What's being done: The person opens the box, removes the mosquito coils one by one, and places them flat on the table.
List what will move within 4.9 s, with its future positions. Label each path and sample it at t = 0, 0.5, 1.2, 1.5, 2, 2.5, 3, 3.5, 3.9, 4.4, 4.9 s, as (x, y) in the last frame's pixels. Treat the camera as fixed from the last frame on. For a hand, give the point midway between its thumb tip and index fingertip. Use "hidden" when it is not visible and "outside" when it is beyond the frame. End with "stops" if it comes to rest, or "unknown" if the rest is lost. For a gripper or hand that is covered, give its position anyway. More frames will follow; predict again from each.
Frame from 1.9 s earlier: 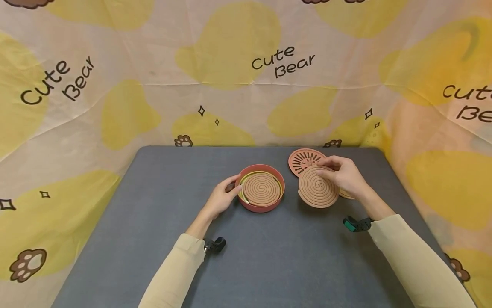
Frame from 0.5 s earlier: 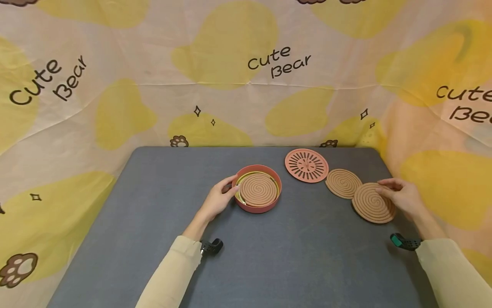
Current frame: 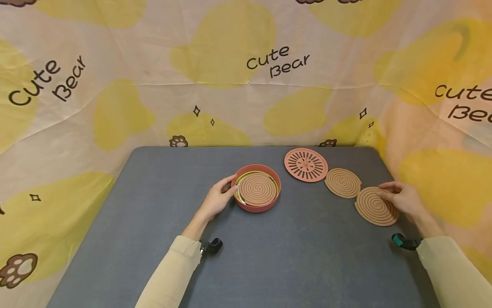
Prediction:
right hand: (376, 190) (375, 190) (352, 177) (338, 175) (317, 173) (301, 175) (288, 178) (280, 180) (275, 181) (276, 175) (266, 171)

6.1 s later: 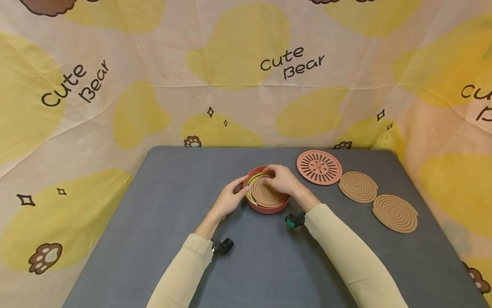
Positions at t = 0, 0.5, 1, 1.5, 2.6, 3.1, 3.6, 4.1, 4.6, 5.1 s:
tan spiral mosquito coil: (268, 190) (269, 190) (270, 189) (271, 188) (298, 181) (318, 189) (328, 199) (326, 202) stops
right hand: (259, 176) (258, 178) (261, 175) (263, 173) (295, 162) (317, 170) (328, 181) (326, 186) (322, 186) (323, 180)

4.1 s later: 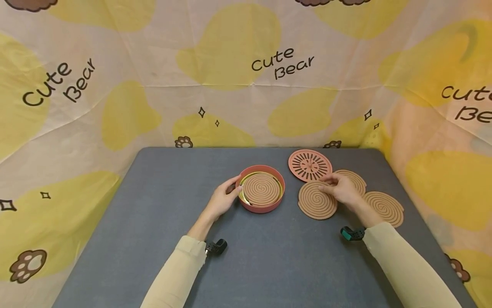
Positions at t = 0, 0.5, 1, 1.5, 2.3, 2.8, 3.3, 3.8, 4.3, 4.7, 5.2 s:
right hand: (317, 184) (313, 185) (314, 179) (304, 175) (279, 181) stops

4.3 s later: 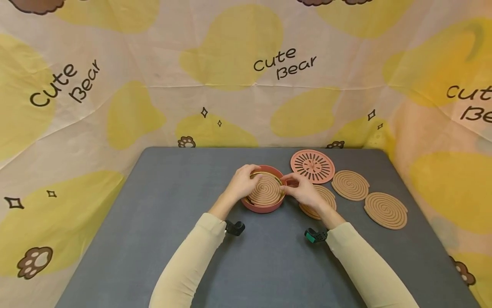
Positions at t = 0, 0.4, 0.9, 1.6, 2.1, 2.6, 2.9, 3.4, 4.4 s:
tan spiral mosquito coil: (264, 189) (265, 189) (265, 189) (264, 190) (264, 189) (262, 187) (258, 183) (244, 178) (206, 173)
left hand: (259, 172) (263, 174) (263, 178) (264, 177) (263, 177) (262, 172) (258, 168) (242, 163) (195, 159)

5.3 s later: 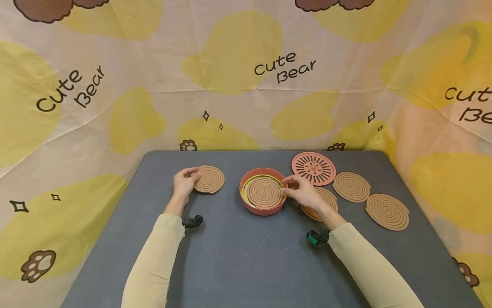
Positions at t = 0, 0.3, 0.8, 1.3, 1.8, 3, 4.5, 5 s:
left hand: (196, 170) (201, 173) (203, 170) (216, 169) (234, 171) (266, 179) stops

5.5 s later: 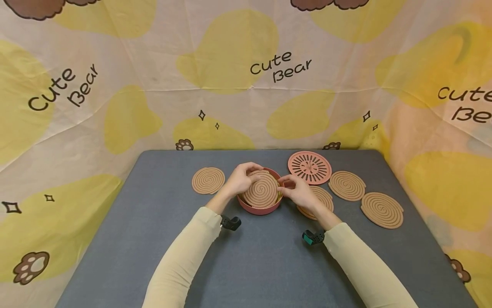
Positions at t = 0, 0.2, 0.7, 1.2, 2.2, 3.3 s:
tan spiral mosquito coil: (261, 189) (259, 187) (251, 183) (235, 179) (190, 179) hidden
left hand: (260, 173) (258, 170) (248, 165) (229, 161) (178, 164) unknown

